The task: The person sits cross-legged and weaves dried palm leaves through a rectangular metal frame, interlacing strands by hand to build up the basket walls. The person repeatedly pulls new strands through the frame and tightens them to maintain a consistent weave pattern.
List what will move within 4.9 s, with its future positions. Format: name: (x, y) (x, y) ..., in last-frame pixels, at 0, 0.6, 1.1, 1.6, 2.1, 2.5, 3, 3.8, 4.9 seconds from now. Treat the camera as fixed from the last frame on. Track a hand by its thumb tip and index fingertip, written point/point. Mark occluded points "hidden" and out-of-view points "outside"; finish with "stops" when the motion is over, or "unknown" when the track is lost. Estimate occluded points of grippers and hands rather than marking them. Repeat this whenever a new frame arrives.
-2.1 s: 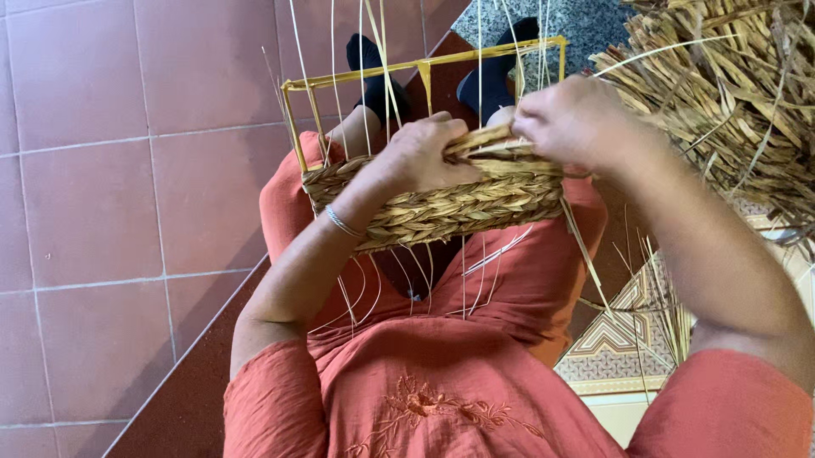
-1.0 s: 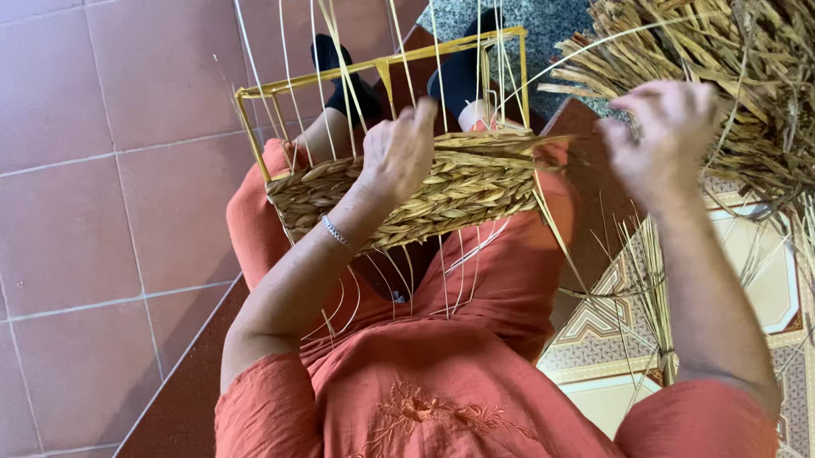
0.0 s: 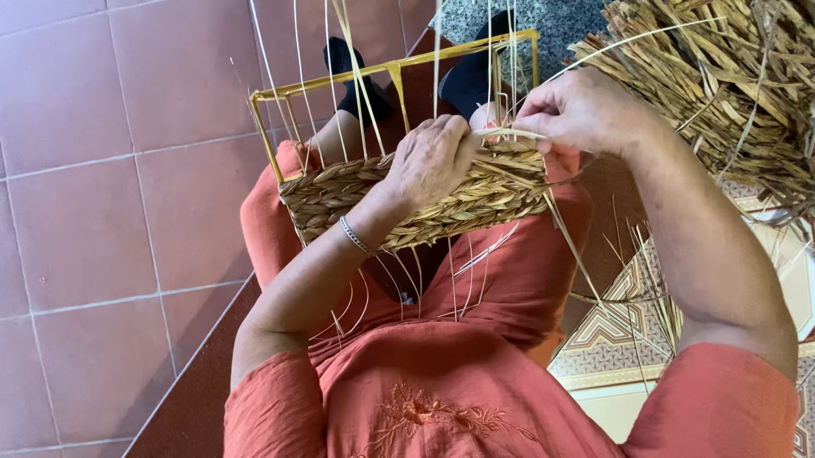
partly woven basket on yellow metal frame: (407, 162) (406, 165) (403, 162) (403, 170) (405, 161) (420, 120) (415, 157) (407, 160) (405, 159)
left hand: (475, 140)/(462, 140) (448, 134)/(442, 119) (447, 130)/(448, 112) (445, 144)/(436, 132) (440, 142)/(443, 130) (453, 106)/(453, 97) (455, 165)/(454, 157) (455, 132)/(451, 99) (501, 142)/(488, 132)
right hand: (519, 125)/(525, 127) (490, 146)/(514, 136) (500, 171)/(504, 155) (606, 110)/(604, 111) (563, 61)/(564, 51) (566, 88)/(569, 85) (495, 136)/(506, 137) (489, 177)/(502, 146) (509, 135)/(506, 129)

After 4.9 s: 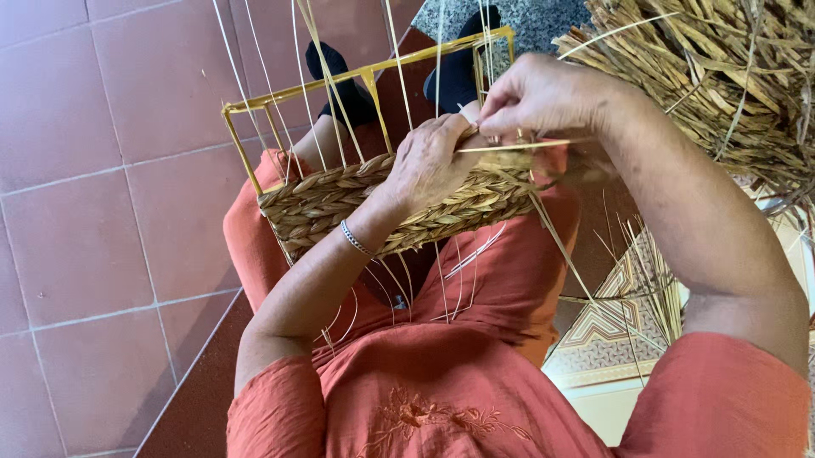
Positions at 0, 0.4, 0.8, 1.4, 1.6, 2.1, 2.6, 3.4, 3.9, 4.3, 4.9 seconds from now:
left hand: (482, 140)/(468, 130) (454, 156)/(461, 143) (442, 118)/(447, 128) (442, 125)/(451, 124) (468, 142)/(462, 134) (451, 131)/(433, 89) (477, 124)/(473, 123) (501, 161)/(486, 143) (468, 137)/(476, 133) (466, 116)/(463, 90) (478, 141)/(494, 126)
right hand: (489, 133)/(487, 126) (473, 132)/(495, 124) (480, 141)/(502, 140) (476, 151)/(501, 150) (485, 147)/(507, 144) (494, 158)/(520, 138) (497, 182)/(505, 169) (529, 128)/(535, 120) (485, 137)/(507, 131) (509, 147)/(529, 142) (517, 163)/(522, 158)

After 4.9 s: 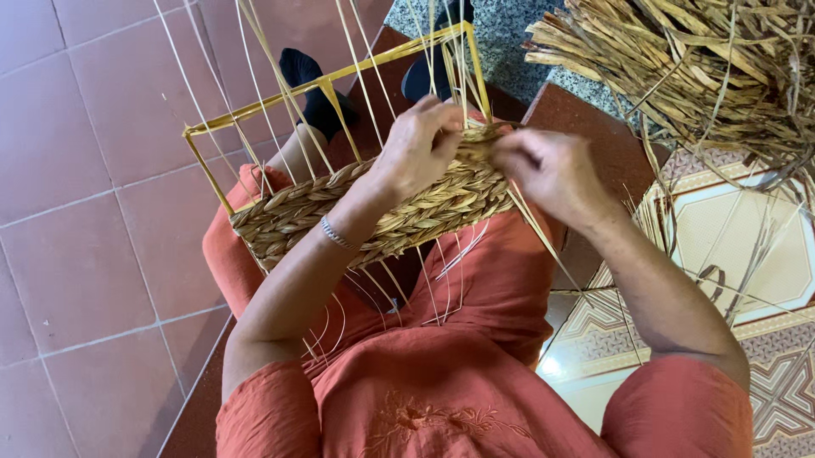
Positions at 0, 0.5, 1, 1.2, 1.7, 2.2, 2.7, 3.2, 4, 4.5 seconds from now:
partly woven basket on yellow metal frame: (358, 169) (357, 170) (358, 169) (356, 168) (360, 167) (354, 180) (354, 185) (361, 167) (357, 172) (356, 173)
long dried palm leaf strand: hidden hidden hidden hidden hidden hidden hidden (583, 37) (587, 145) (571, 120)
left hand: (453, 137)/(469, 120) (455, 137)/(469, 116) (454, 129)/(466, 92) (456, 129)/(467, 93) (476, 130)/(474, 98) (451, 141)/(449, 133) (456, 142)/(452, 135) (456, 138)/(457, 125) (455, 156)/(456, 151) (451, 119)/(456, 90)
right hand: (495, 156)/(500, 150) (495, 97)/(501, 86) (498, 90)/(514, 77) (501, 89)/(512, 78) (519, 120)/(517, 112) (498, 121)/(507, 128) (546, 60)/(548, 36) (584, 40)/(588, 35) (470, 133)/(489, 119) (522, 139)/(539, 123)

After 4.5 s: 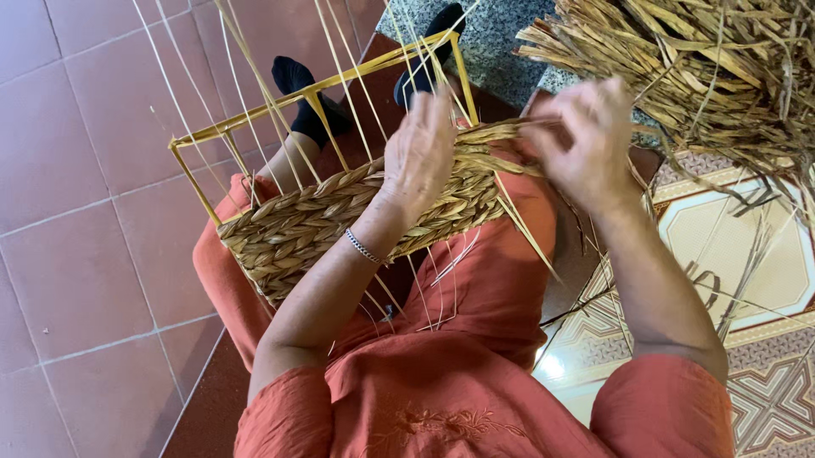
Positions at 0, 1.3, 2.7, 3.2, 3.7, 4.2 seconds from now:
long dried palm leaf strand: (560, 123) (434, 80) (426, 62) (512, 109) (397, 99) (574, 65)
left hand: (441, 124)/(445, 95) (452, 122)/(428, 98) (440, 130)/(451, 88) (425, 105)/(429, 85) (473, 124)/(478, 107) (447, 139)/(459, 127)
right hand: (512, 144)/(529, 127) (488, 66)/(488, 57) (490, 70)/(481, 85) (556, 60)/(546, 53) (504, 95)/(496, 89) (483, 128)/(485, 126)

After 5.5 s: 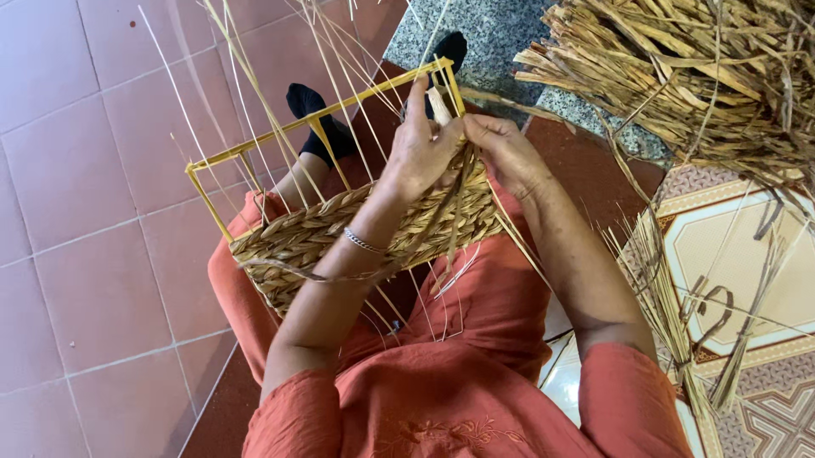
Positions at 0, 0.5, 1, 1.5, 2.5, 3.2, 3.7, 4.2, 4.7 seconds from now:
long dried palm leaf strand: (439, 223) (428, 135) (370, 212) (336, 220) (334, 229) (321, 237) (321, 240) (329, 240) (336, 144)
left hand: (451, 125)/(417, 75) (450, 170)/(430, 131) (295, 236)/(316, 241) (209, 290)/(233, 280) (471, 171)/(463, 165) (410, 150)/(405, 151) (416, 184)/(418, 173) (389, 206)/(389, 198) (408, 166)/(402, 166)
right hand: (467, 119)/(448, 124) (465, 118)/(459, 109) (465, 119)/(472, 97) (493, 165)/(464, 151) (470, 127)/(463, 124) (453, 144)/(452, 141) (453, 132)/(459, 133) (448, 136)/(447, 130) (446, 153)/(444, 146)

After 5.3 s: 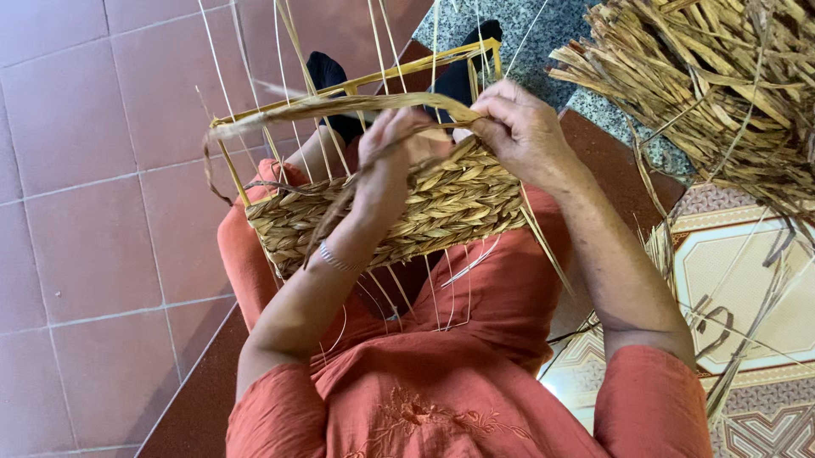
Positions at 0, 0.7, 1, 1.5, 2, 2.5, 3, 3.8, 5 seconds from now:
partly woven basket on yellow metal frame: (377, 169) (381, 167) (384, 170) (384, 171) (382, 169) (387, 173) (387, 177) (389, 177) (398, 181)
long dried palm leaf strand: (344, 104) (326, 176) (336, 178) (346, 164) (335, 174) (331, 205) (330, 208) (336, 127) (318, 172)
left hand: (415, 120)/(430, 122) (394, 170)/(392, 164) (426, 204)/(416, 193) (437, 156)/(442, 139) (403, 94)/(406, 103) (415, 130)/(403, 75) (396, 178)/(401, 163) (408, 166)/(410, 165) (397, 192)/(388, 184)
right hand: (469, 124)/(469, 120) (467, 124)/(474, 113) (456, 132)/(449, 130) (462, 141)/(465, 140) (462, 132)/(462, 132) (461, 151)/(454, 150) (454, 133)/(458, 115) (446, 155)/(445, 147) (441, 144)/(447, 137)

